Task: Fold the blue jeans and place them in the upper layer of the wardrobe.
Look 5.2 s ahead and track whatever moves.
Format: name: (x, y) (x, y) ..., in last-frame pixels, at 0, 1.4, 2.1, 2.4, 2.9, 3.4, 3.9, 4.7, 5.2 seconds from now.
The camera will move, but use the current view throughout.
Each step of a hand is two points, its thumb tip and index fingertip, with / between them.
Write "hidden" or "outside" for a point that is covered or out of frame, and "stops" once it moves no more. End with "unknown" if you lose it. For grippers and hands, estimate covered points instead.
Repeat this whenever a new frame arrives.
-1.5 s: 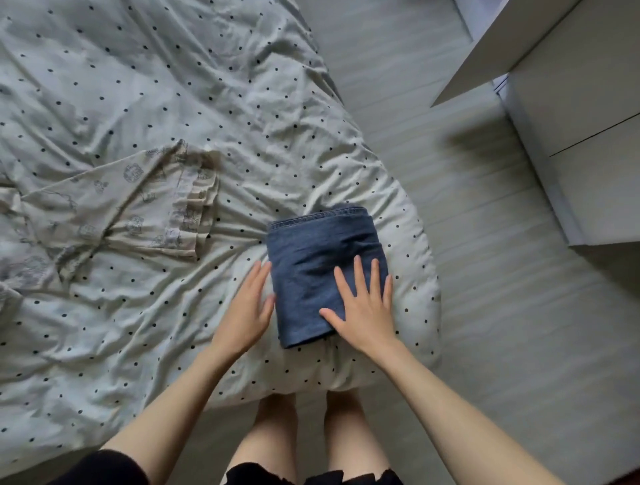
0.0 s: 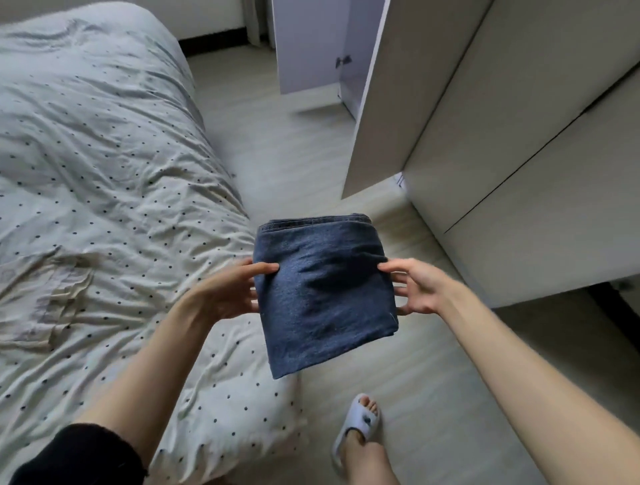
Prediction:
folded blue jeans: (322, 288) outside outside outside outside outside outside outside outside
left hand: (281, 270)/(283, 265) outside outside outside outside outside outside outside outside
right hand: (378, 273)/(371, 267) outside outside outside outside outside outside outside outside

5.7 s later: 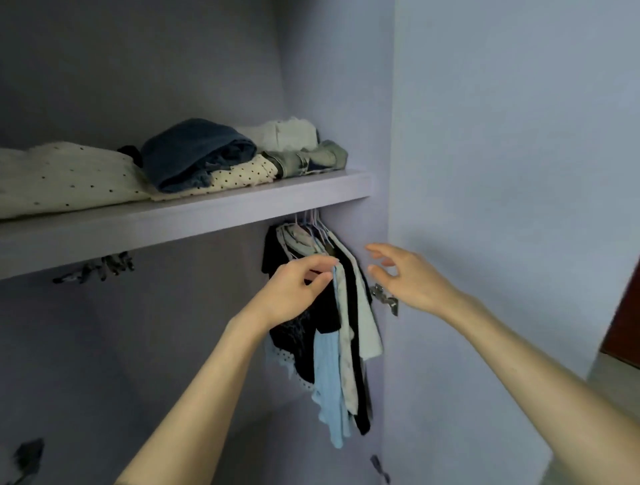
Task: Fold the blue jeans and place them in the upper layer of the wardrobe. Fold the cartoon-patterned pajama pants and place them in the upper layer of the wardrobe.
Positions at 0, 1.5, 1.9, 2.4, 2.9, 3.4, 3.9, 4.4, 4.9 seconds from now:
left hand: (331, 272)/(340, 258) outside outside outside unknown
right hand: (367, 267)/(361, 243) outside outside outside unknown

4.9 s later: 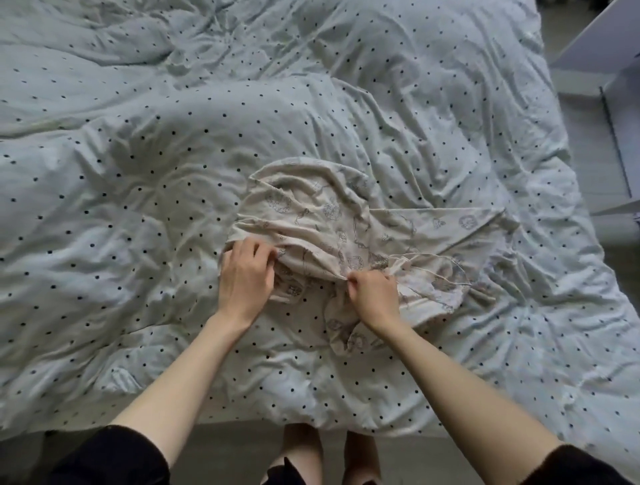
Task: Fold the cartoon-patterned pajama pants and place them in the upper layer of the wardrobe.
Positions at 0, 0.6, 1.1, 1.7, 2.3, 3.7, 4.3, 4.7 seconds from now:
cream cartoon-patterned pajama pants: (350, 245) (355, 246) (395, 269) (538, 240) outside hidden outside outside
left hand: (265, 267)/(270, 254) (282, 271)/(281, 261) (442, 42)/(465, 5) outside unknown
right hand: (352, 275)/(347, 280) (331, 283)/(335, 257) (418, 139)/(412, 144) outside unknown

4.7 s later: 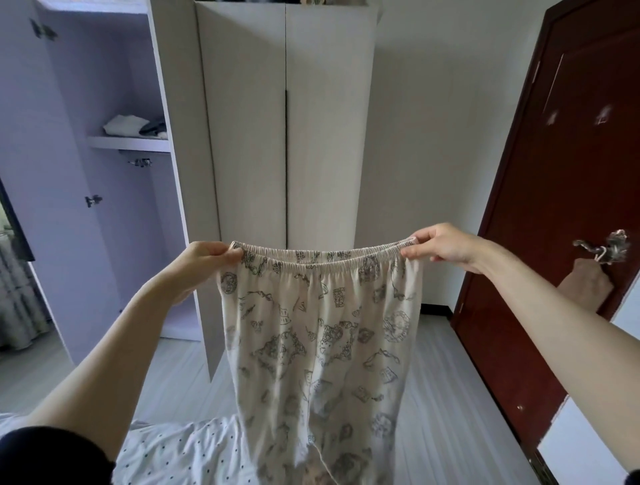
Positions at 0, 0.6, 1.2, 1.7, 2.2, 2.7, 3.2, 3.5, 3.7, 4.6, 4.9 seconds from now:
cream cartoon-patterned pajama pants: (320, 365) (321, 375) (337, 361) (318, 368) (333, 336) (365, 263) (362, 236) (320, 234) (264, 300) outside outside
left hand: (246, 252)/(244, 269) (239, 260)/(247, 259) (322, 245)/(335, 231) (315, 256)/(320, 254) (307, 236)/(290, 235) (351, 159)/(339, 172) (333, 141)/(334, 142) (273, 155)/(275, 148) (203, 229)/(209, 217) unknown
right hand: (398, 256)/(399, 254) (405, 264)/(394, 259) (348, 246)/(348, 233) (329, 267)/(325, 251) (365, 207)/(364, 204) (403, 151)/(405, 146) (392, 129)/(395, 122) (342, 144)/(348, 134) (270, 239)/(275, 225) unknown

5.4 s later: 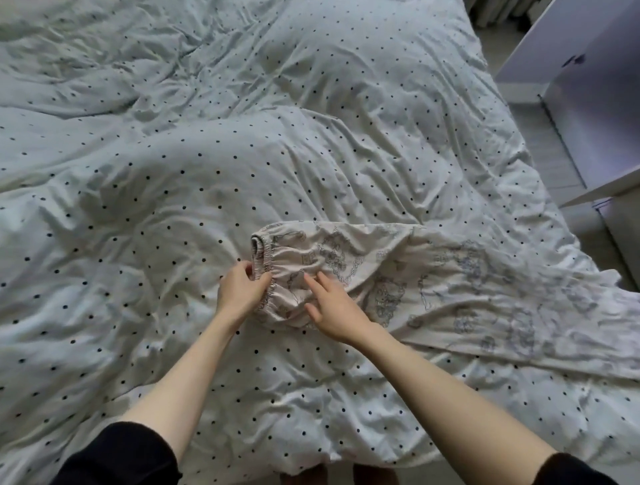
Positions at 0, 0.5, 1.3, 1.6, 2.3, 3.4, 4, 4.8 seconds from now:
cream cartoon-patterned pajama pants: (435, 292) (504, 301) (490, 301) (519, 305) (542, 309) (561, 309) (546, 315) (607, 319)
left hand: (270, 272)/(262, 269) (383, 260)/(372, 237) (356, 281)/(351, 276) (408, 274)/(404, 256) (440, 288)/(429, 273) (525, 273)/(539, 256) (514, 303)/(481, 288) (631, 313)/(612, 302)
right hand: (306, 301)/(304, 269) (412, 273)/(401, 264) (412, 281)/(407, 270) (466, 266)/(427, 269) (525, 300)/(510, 287) (538, 282)/(511, 281) (554, 318)/(539, 305) (626, 312)/(599, 310)

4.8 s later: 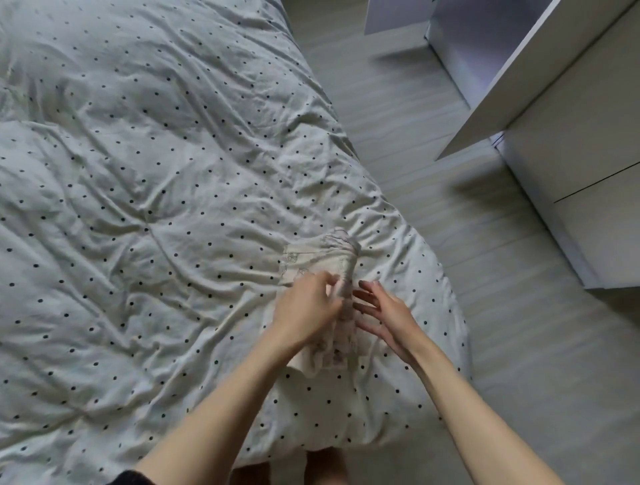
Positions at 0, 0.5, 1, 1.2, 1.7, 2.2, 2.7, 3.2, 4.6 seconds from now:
cream cartoon-patterned pajama pants: (322, 298) (336, 316) (337, 307) (323, 299) (279, 271) (285, 296) (565, 288) outside outside
left hand: (340, 287)/(336, 276) (297, 308)/(294, 291) (303, 309)/(304, 306) (295, 297)/(301, 290) (255, 260)/(246, 245) (257, 283)/(255, 260) (502, 281)/(518, 266) outside outside
right hand: (370, 280)/(351, 283) (377, 312)/(377, 305) (314, 345)/(332, 276) (315, 338)/(324, 260) (281, 281)/(289, 250) (299, 287)/(297, 257) (606, 325)/(594, 278) outside outside

